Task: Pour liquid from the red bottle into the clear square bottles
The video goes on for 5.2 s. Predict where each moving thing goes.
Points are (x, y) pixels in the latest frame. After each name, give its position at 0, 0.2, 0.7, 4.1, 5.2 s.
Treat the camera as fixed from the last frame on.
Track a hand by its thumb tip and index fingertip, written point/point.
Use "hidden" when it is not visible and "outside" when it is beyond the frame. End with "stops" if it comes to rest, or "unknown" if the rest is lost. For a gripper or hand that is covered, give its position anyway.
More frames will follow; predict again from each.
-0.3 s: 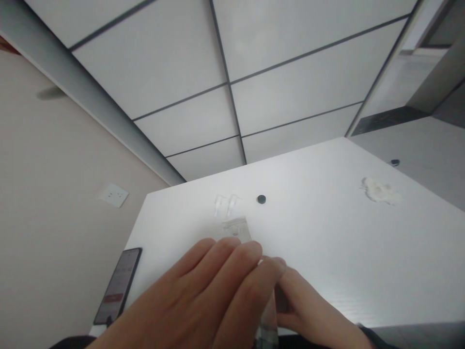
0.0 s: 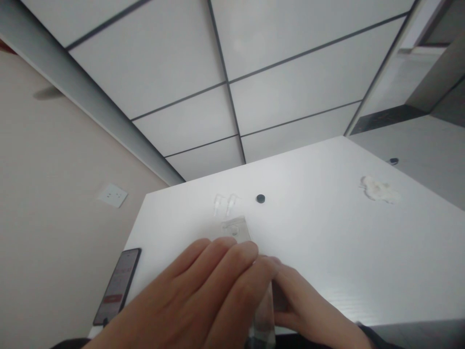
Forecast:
clear square bottle: (260, 315) (246, 307) (208, 297) (206, 298) (248, 309)
left hand: (251, 303)/(270, 270) (241, 320)/(263, 265) (202, 337)/(204, 262) (198, 323)/(194, 257) (230, 309)/(253, 271)
right hand: (252, 318)/(244, 258) (252, 328)/(242, 257) stops

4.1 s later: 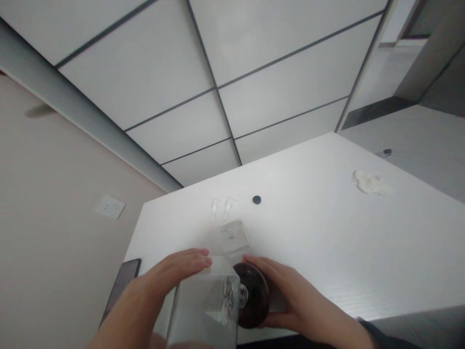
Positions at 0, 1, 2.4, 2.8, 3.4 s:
clear square bottle: (204, 305) (239, 315) (260, 333) (229, 310) (193, 301)
left hand: (198, 332)/(190, 265) (220, 317)/(243, 277) (251, 326)/(268, 284) (214, 331)/(233, 270) (194, 320)/(196, 265)

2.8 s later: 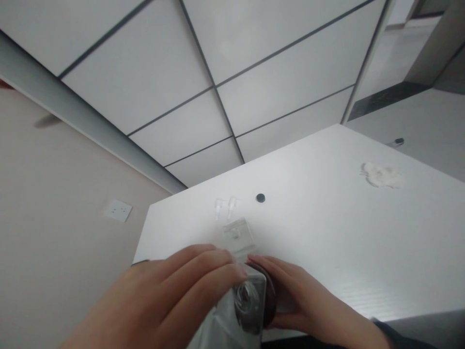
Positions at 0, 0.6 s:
clear square bottle: (234, 313) (199, 302)
left hand: (220, 334)/(237, 273) (201, 321)/(200, 267)

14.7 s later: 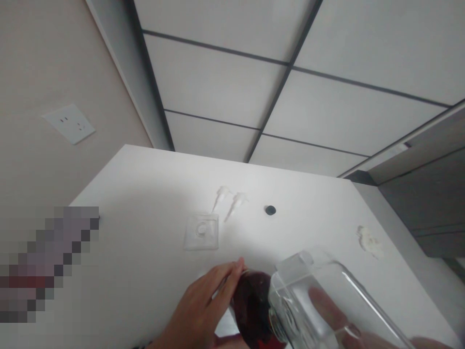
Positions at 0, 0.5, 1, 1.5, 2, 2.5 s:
clear square bottle: hidden hidden (335, 314) (327, 336) (340, 345) (334, 320)
left hand: (253, 339)/(239, 267) outside/(246, 271) (315, 314)/(297, 232) (318, 347)/(301, 244) outside/(269, 247) outside/(246, 266)

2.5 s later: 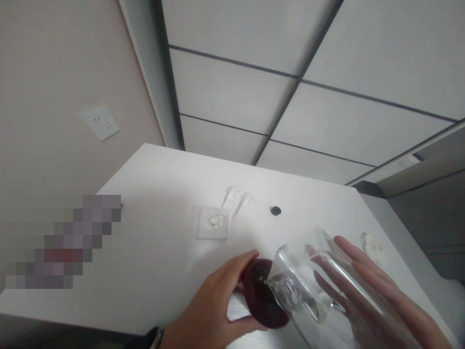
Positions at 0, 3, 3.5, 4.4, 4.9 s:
clear square bottle: (331, 296) hidden hidden (347, 311) (316, 285)

